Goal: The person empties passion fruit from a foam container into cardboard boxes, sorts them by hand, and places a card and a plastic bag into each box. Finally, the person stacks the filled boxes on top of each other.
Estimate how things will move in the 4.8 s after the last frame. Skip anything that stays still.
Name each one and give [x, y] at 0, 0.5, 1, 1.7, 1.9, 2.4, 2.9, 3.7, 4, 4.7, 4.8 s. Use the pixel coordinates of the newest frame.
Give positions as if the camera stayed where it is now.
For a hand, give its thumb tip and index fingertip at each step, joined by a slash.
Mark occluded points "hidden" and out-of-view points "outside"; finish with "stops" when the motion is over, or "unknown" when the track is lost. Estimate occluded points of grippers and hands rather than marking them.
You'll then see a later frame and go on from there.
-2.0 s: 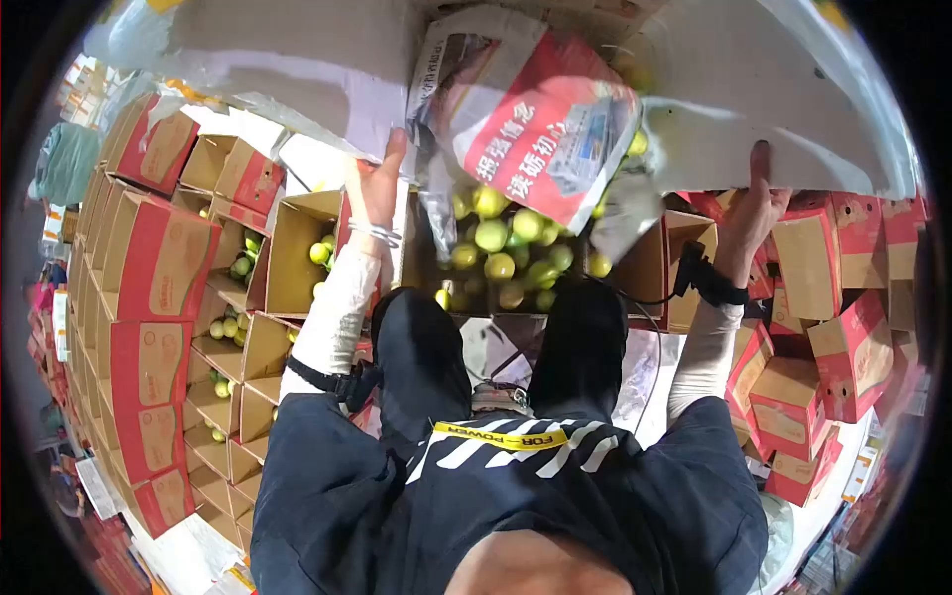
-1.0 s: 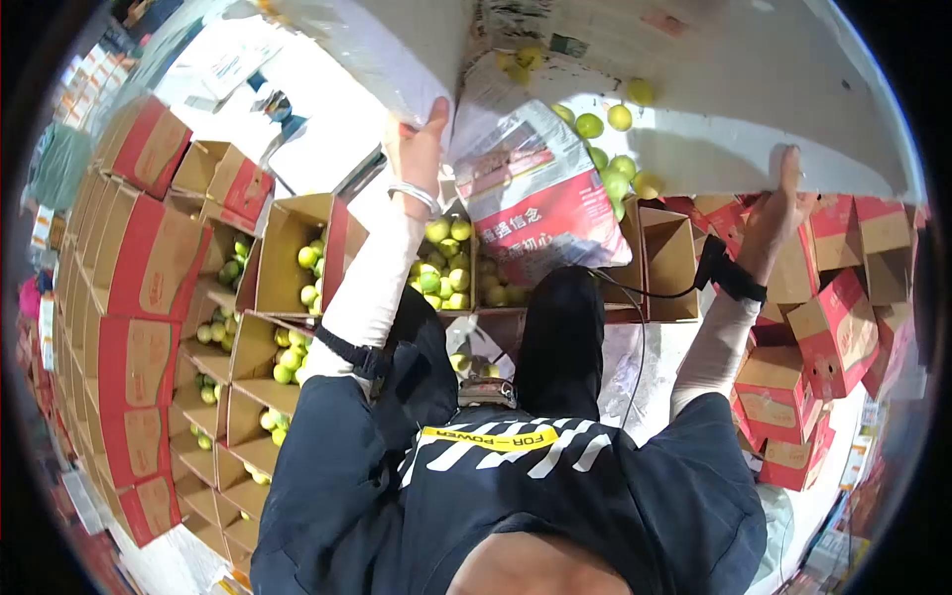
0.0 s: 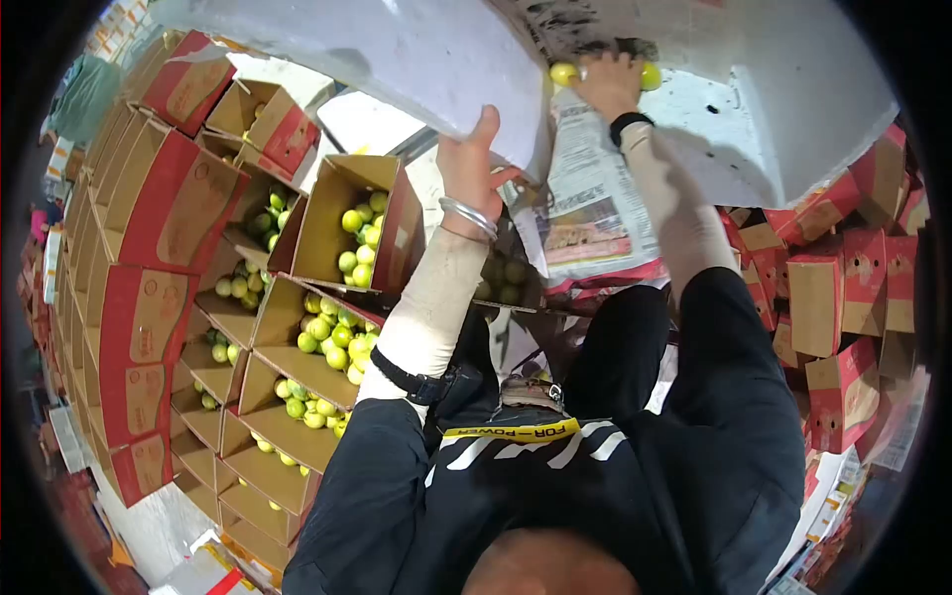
white foam container: [565, 74] [503, 29] [492, 28] [409, 85] [398, 104] [471, 132] [408, 102] [518, 110] [512, 107] [528, 121] [535, 134]
newspaper sheet with red print: [595, 208] [575, 210] [563, 263] [570, 272] [666, 185] [607, 132] stops
torn newspaper scrap: hidden hidden hidden hidden hidden hidden [631, 280] [631, 280] [631, 280] [622, 324] [673, 290]
left hand: [490, 111]/[472, 111] [453, 112]/[454, 109] [433, 122]/[418, 127] [395, 112]/[374, 115] [423, 114]/[399, 115] [456, 117]/[469, 115] [401, 107]/[412, 120] [495, 108]/[506, 117] [500, 109]/[512, 121] [511, 116]/[525, 124] [521, 127]/[537, 136]
right hand: [584, 78]/[587, 59] [547, 69]/[550, 49] [523, 62]/[531, 37] [549, 258]/[554, 239] [747, 145]/[736, 121] [522, 302]/[513, 297] [507, 277]/[509, 277] [515, 283]/[519, 280] [501, 272]/[503, 269] [647, 272]/[646, 264] [676, 287]/[681, 287]

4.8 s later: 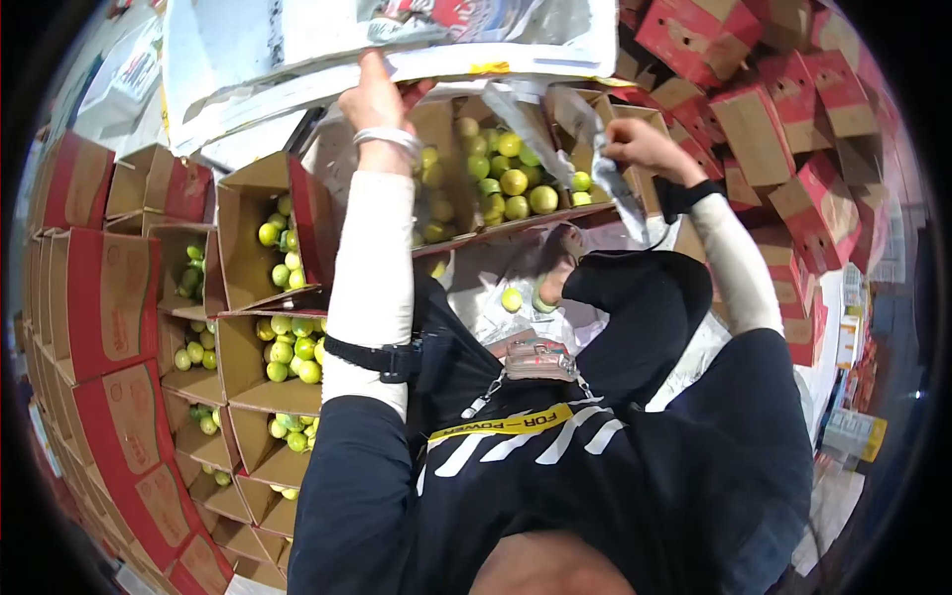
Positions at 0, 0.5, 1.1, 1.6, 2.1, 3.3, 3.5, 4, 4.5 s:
white foam container: [387, 45] [387, 15] [761, 166] [783, 308] [728, 324] [767, 402] [767, 402] hidden hidden
torn newspaper scrap: [602, 156] [560, 148] [691, 292] hidden hidden hidden hidden hidden hidden
handful of passion fruit: hidden hidden hidden [512, 163] [512, 163] [512, 163] [512, 163] [497, 152] [500, 146]
left hand: [373, 48]/[395, 53] [355, 61]/[378, 70] [727, 140]/[720, 147] [477, 79]/[469, 66] [498, 165]/[498, 173] [506, 186]/[493, 188] [499, 165]/[496, 180] [456, 142]/[495, 149] [466, 134]/[477, 156]
right hand: [604, 151]/[609, 149] [584, 142]/[585, 140] [749, 223]/[758, 186] [746, 446]/[763, 422] [699, 435]/[704, 428] [735, 282]/[748, 261] [580, 125]/[576, 110] [471, 120]/[476, 132] [484, 118]/[483, 116]

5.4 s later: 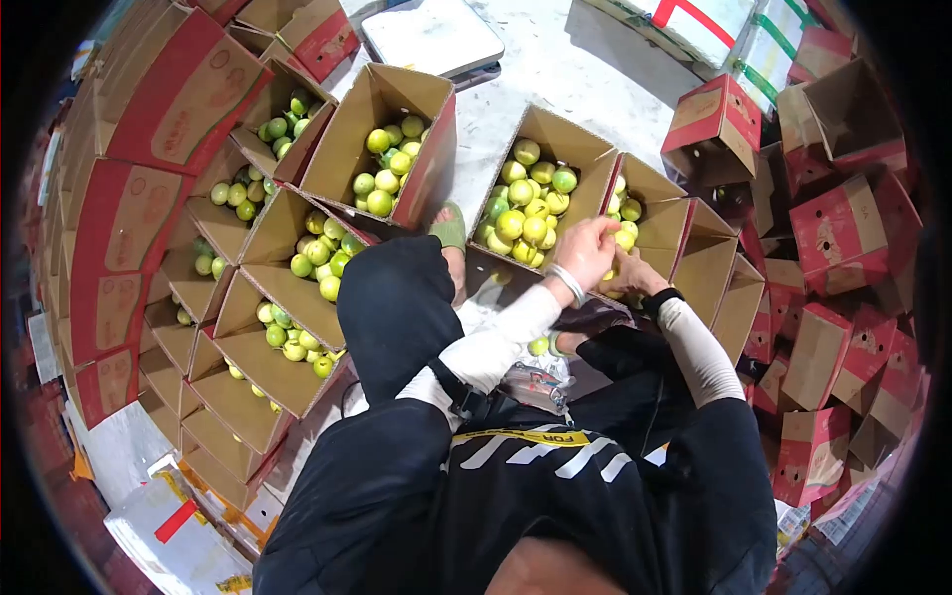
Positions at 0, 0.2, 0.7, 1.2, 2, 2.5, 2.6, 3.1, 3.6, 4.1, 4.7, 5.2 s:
red cardboard box of passion fruit: [538, 193] [538, 193] [541, 197] [544, 109] outside stops
handful of yellow and green passion fruit: [619, 260] [613, 269] [633, 209] hidden hidden hidden hidden hidden hidden hidden hidden hidden
handful of passion fruit: hidden hidden hidden hidden hidden hidden hidden hidden hidden [463, 0] outside [389, 116]
left hand: [608, 232]/[611, 222] [569, 121]/[572, 114] [521, 175]/[489, 161] [494, 89]/[489, 96] outside/[396, 4] outside/[342, 5] outside/[342, 9] [443, 1]/outside [459, 16]/outside outside outside [414, 85]/[402, 72]
right hand: [603, 291]/[609, 249] [605, 295]/[617, 252] [617, 207]/[629, 164] [678, 176]/[676, 165] [647, 167]/[645, 162] [655, 161]/[652, 157] [654, 160]/[652, 156] [642, 170]/[639, 166] [642, 170]/[640, 163] [626, 174]/[627, 169] [632, 170]/[630, 163] [641, 171]/[640, 159]

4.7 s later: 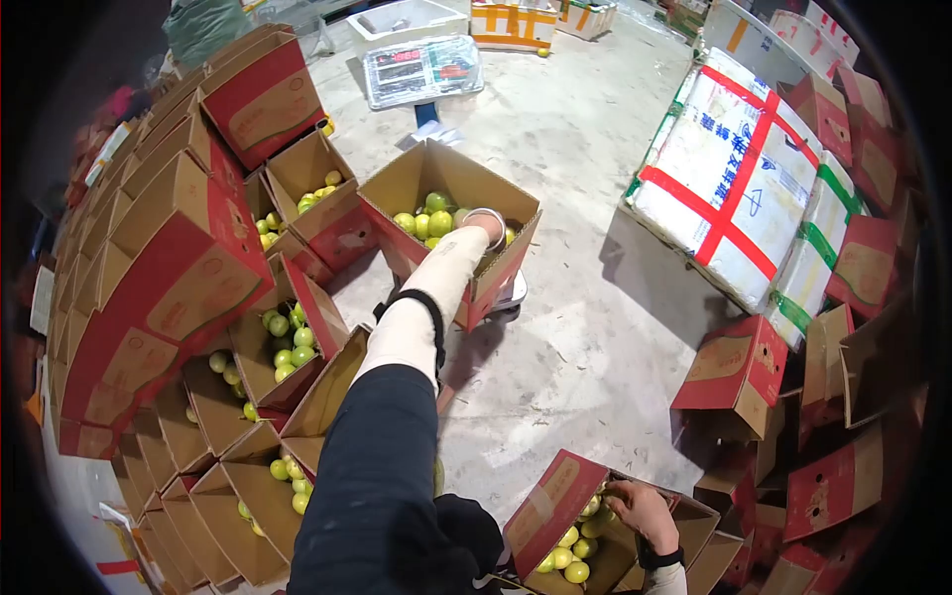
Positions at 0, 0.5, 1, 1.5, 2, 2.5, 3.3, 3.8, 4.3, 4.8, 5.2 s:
red cardboard box of passion fruit: [449, 226] [449, 226] [449, 226] [449, 226] [449, 226] [443, 231] hidden outside outside outside outside
handful of passion fruit: [503, 235] [367, 414] hidden hidden hidden hidden hidden hidden hidden hidden hidden
left hand: [495, 235]/[487, 224] [397, 388]/[392, 355] [490, 260]/[483, 253] [490, 265]/[481, 252] [409, 290]/[378, 290] [456, 223]/[454, 227] unknown
right hand: [611, 501]/[614, 486] [615, 514]/[620, 496] [621, 507]/[627, 490] [617, 513]/[621, 495] [606, 530]/[609, 510] [585, 543]/[585, 525] [555, 551]/[554, 533] [539, 566]/[542, 546] [591, 588]/[595, 567] [714, 578]/[713, 566] [651, 582]/[655, 567]

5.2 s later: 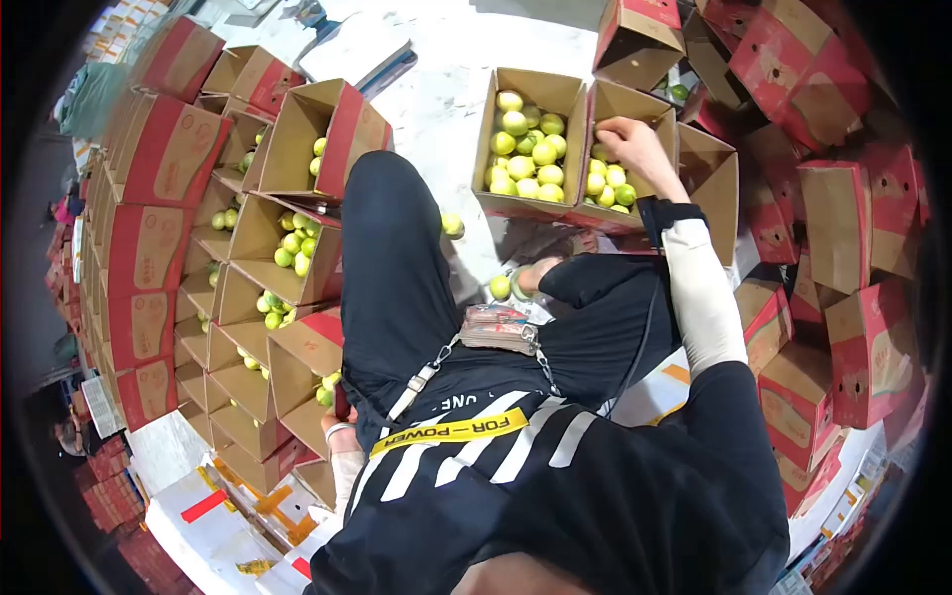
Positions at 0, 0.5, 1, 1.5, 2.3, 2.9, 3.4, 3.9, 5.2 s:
red cardboard box of passion fruit: [531, 144] [531, 144] [531, 144] [531, 144] [531, 144] [534, 148] [385, 7] [331, 16] [342, 29]
pale yellow passion fruit: [510, 101] [501, 98] [622, 86] hidden hidden hidden hidden hidden hidden
yellow passion fruit: hidden hidden [505, 161] [419, 134] hidden hidden hidden hidden hidden
yellow-green passion fruit: [500, 287] [500, 287] [500, 287] [532, 244] [616, 130] hidden hidden hidden hidden
yellow passion fruit: [451, 225] [451, 225] [451, 225] [451, 225] [461, 78] hidden hidden hidden hidden
left hand: [332, 402]/[333, 393] [488, 149]/[491, 132] [521, 198]/[515, 155] [431, 118]/[430, 110] [478, 84]/[452, 78] [494, 138]/[485, 132] [341, 22]/[345, 27] [302, 11]/[301, 22] [363, 0]/[354, 13]
right hand: [597, 133]/[598, 126] [502, 120]/[511, 88] [621, 89]/[634, 72] [498, 289]/[493, 282] [633, 103]/[641, 87] [621, 77]/[623, 73] [574, 41]/[576, 39] [535, 26]/[537, 22] [533, 31]/[534, 26]

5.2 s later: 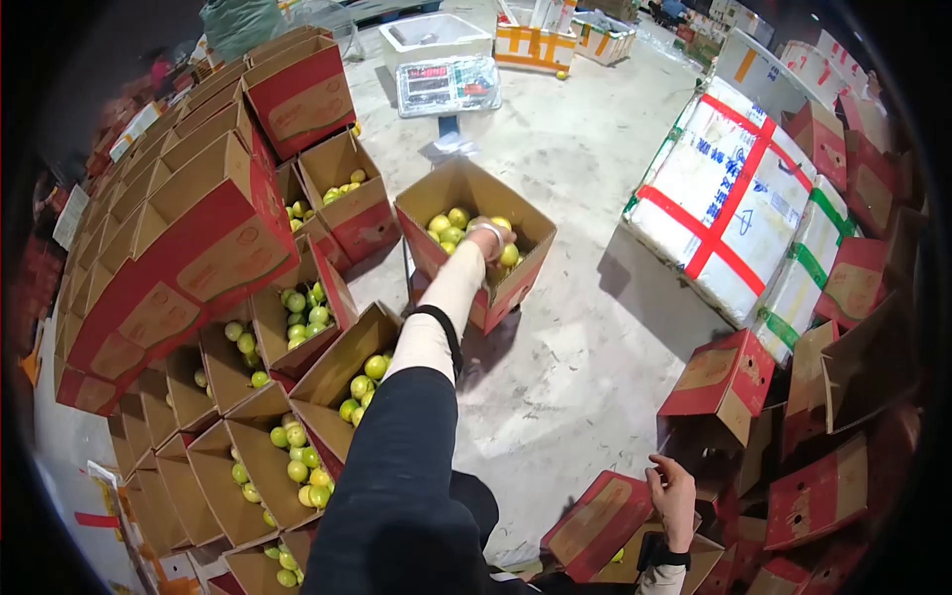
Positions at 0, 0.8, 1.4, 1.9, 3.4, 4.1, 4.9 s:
red cardboard box of passion fruit: [607, 533] [607, 533] [607, 533] [607, 533] [620, 528] [612, 514] [610, 507]
red cardboard box of passion fruit: [354, 379] [354, 379] [354, 379] [354, 379] [354, 379] [354, 379] [387, 376]
pair of yellow passion fruit: [503, 241] [664, 462] [643, 554] hidden hidden hidden hidden
left hand: [519, 240]/[499, 241] [665, 480]/[684, 434] [704, 419]/[706, 396] [495, 254]/[500, 236] [468, 459]/[474, 439] [383, 450]/[370, 427] [416, 427]/[406, 424]
right hand: [653, 473]/[658, 460] [705, 516]/[710, 503] [712, 544]/[715, 535] [686, 501]/[687, 494] [662, 548]/[669, 544] [662, 507]/[672, 496] [583, 526]/[600, 524]

